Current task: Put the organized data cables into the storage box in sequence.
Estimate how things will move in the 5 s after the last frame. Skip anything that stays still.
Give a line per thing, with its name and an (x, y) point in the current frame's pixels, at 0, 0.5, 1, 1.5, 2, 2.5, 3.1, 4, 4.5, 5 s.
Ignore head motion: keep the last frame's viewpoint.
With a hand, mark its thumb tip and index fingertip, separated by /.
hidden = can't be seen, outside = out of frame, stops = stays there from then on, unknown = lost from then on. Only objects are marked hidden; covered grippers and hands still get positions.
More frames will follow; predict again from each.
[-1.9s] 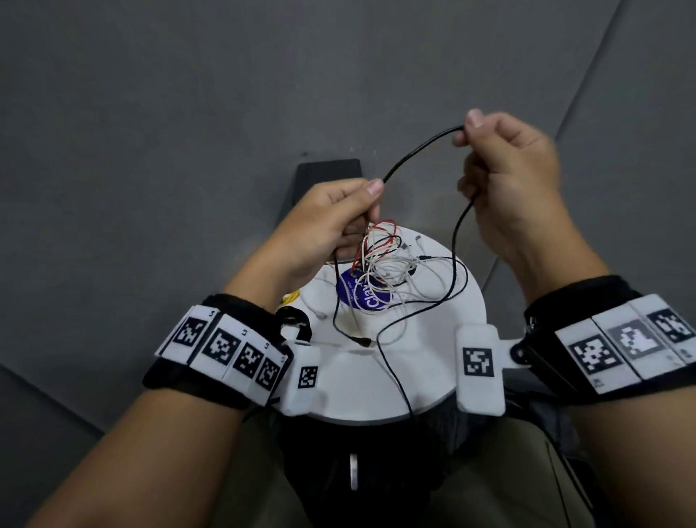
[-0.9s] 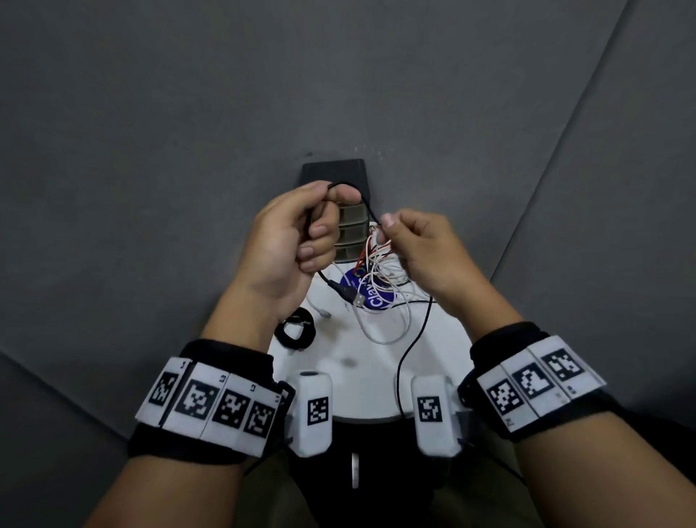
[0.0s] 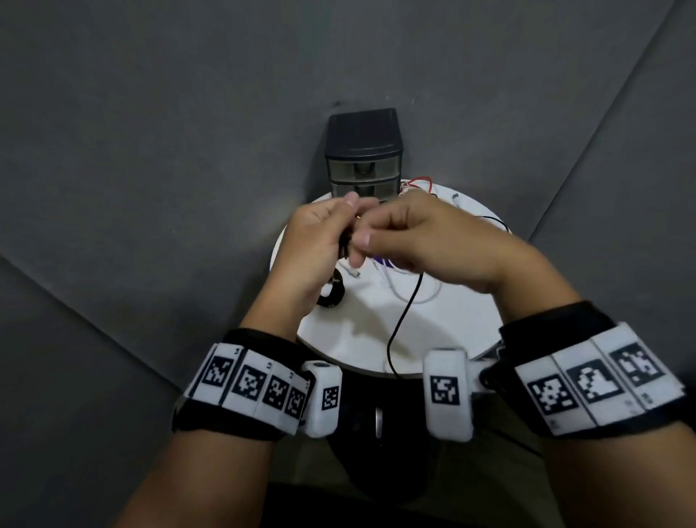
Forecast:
black USB cable: (347, 240) (373, 235) (351, 225) (353, 189) (361, 198) (394, 163) (361, 169) (346, 172) (367, 174) (373, 161)
left hand: (349, 191)/(378, 207) (373, 217)/(399, 231) (324, 201)/(345, 195) (346, 196)/(374, 195) (366, 165)/(380, 169) (383, 137)/(418, 151) (359, 144)/(381, 149) (347, 129)/(365, 152) (358, 148)/(368, 165) (366, 122)/(378, 141)
right hand: (359, 241)/(361, 265) (378, 180)/(401, 209) (382, 216)/(394, 242) (397, 202)/(396, 225) (369, 212)/(376, 231) (418, 129)/(421, 164) (365, 171)/(373, 195) (350, 200)/(365, 216) (369, 138)/(384, 173) (393, 118)/(388, 159)

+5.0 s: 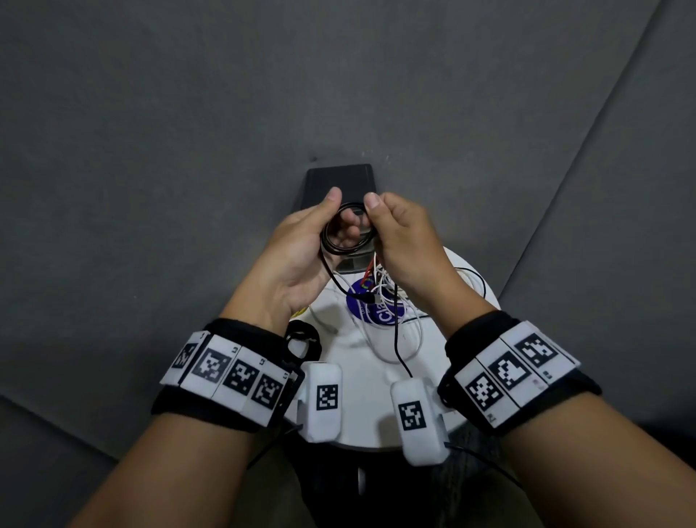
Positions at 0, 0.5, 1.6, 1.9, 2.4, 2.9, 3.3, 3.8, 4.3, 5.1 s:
black USB cable: (347, 230) (359, 249) (344, 242) (359, 232) (340, 239) (335, 226) (343, 229) (328, 206) (359, 248) (345, 326)
left hand: (339, 193)/(351, 213) (361, 228)/(367, 240) (342, 228)/(353, 251) (345, 208)/(376, 228) (339, 221)/(355, 242) (340, 182)/(367, 187) (348, 205)/(366, 236) (321, 169)/(345, 171) (350, 199)/(367, 242) (338, 293)/(339, 301)
right hand: (365, 190)/(362, 226) (371, 204)/(380, 235) (345, 252)/(353, 263) (384, 204)/(394, 221) (352, 241)/(359, 259) (356, 238)/(357, 262) (378, 189)/(383, 210) (355, 262)/(363, 290) (348, 207)/(373, 221) (371, 311)/(361, 315)

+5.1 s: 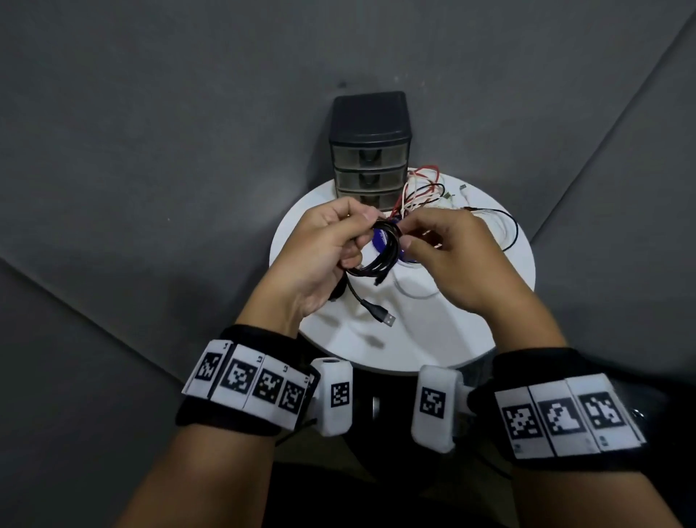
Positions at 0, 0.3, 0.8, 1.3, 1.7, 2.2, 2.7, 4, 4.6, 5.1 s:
black USB cable: (376, 250) (393, 248) (398, 237) (388, 236) (360, 231) (371, 219) (381, 206) (391, 186) (386, 275) (374, 307)
left hand: (371, 217)/(373, 224) (393, 213)/(386, 227) (391, 208)/(392, 217) (386, 205)/(402, 208) (349, 194)/(366, 199) (358, 185)/(374, 190) (371, 177)/(389, 184) (381, 176)/(382, 159) (373, 258)/(374, 247) (370, 271)/(362, 276)
right hand: (403, 238)/(393, 241) (430, 198)/(414, 197) (426, 209)/(407, 209) (384, 240)/(387, 247) (357, 271)/(361, 274) (389, 231)/(399, 228) (366, 211)/(391, 185) (389, 185)/(397, 181) (388, 271)/(387, 258) (377, 303)/(380, 292)

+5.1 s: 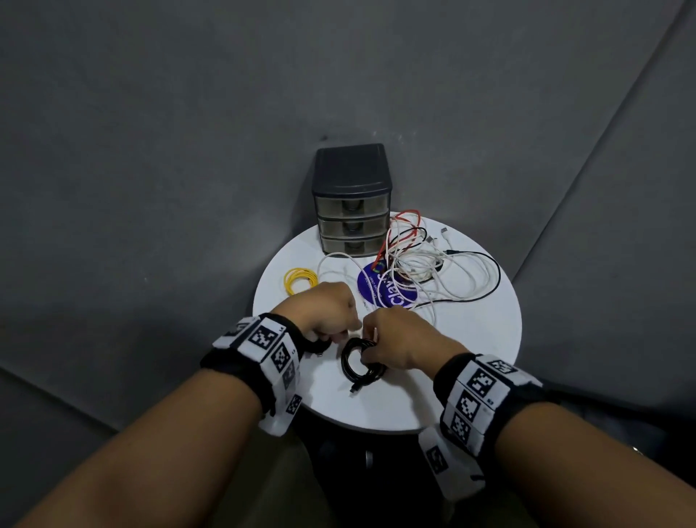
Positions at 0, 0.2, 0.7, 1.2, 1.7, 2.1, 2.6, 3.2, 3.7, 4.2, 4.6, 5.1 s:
white USB cable: (353, 265) (353, 265) (382, 321) (383, 222) (399, 92) (460, 158) (483, 136) (423, 114) (468, 310) (431, 280) (356, 263) (329, 290)
left hand: (356, 322)/(349, 328) (354, 275)/(356, 280) (346, 274)/(361, 270) (369, 181)/(357, 191) (332, 47)/(328, 64) (391, 152)/(385, 123) (417, 138)/(418, 176) (390, 106)/(402, 138) (407, 258)/(408, 299) (363, 217)/(388, 241) (310, 236)/(356, 229) (300, 237)/(336, 238)
right hand: (365, 356)/(368, 343) (398, 297)/(400, 302) (437, 290)/(427, 288) (428, 282)/(415, 266) (441, 199)/(430, 213) (501, 68)/(469, 78) (451, 180)/(438, 146) (419, 240)/(414, 252) (476, 416)/(450, 419) (418, 235)/(397, 261) (368, 258)/(365, 289) (354, 319)/(361, 349)

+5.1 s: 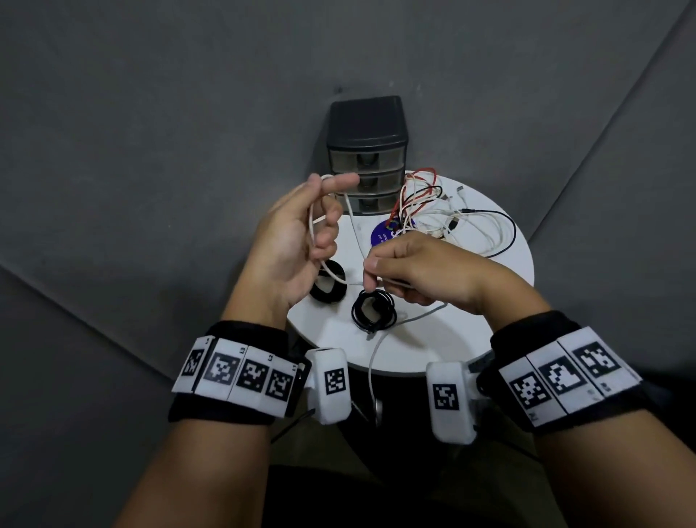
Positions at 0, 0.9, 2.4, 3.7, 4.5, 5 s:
white USB cable: (346, 226) (374, 249) (378, 219) (391, 242) (393, 244) (402, 238)
left hand: (317, 181)/(353, 184) (381, 229)/(404, 250) (373, 182)/(391, 169) (385, 217)/(411, 231) (382, 223)/(379, 223) (391, 216)/(386, 213)
right hand: (369, 263)/(375, 291) (387, 213)/(407, 232) (391, 256)/(395, 280) (394, 218)/(414, 207) (421, 221)/(416, 233) (430, 179)/(418, 181)

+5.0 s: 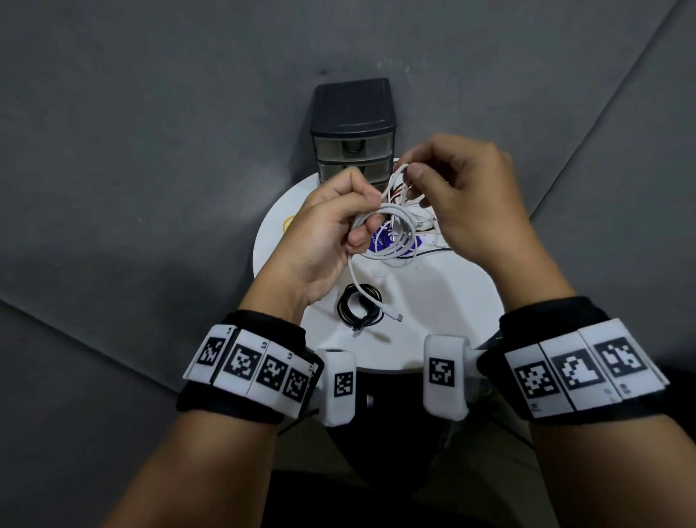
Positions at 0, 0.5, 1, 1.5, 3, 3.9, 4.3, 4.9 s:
white USB cable: (385, 231) (381, 224) (379, 217) (376, 212) (392, 225) (383, 245) (372, 201) (358, 215)
left hand: (373, 207)/(367, 205) (365, 203)/(361, 202) (360, 195)/(369, 193) (364, 178)/(361, 185) (389, 203)/(400, 202) (377, 231)/(380, 218) (353, 186)/(358, 174) (346, 208)/(341, 207)
right hand: (415, 167)/(402, 169) (396, 186)/(393, 183) (383, 220)/(378, 217) (377, 240)/(376, 236) (379, 227)/(391, 212) (384, 238)/(389, 242) (389, 199)/(386, 193) (377, 211)/(382, 210)

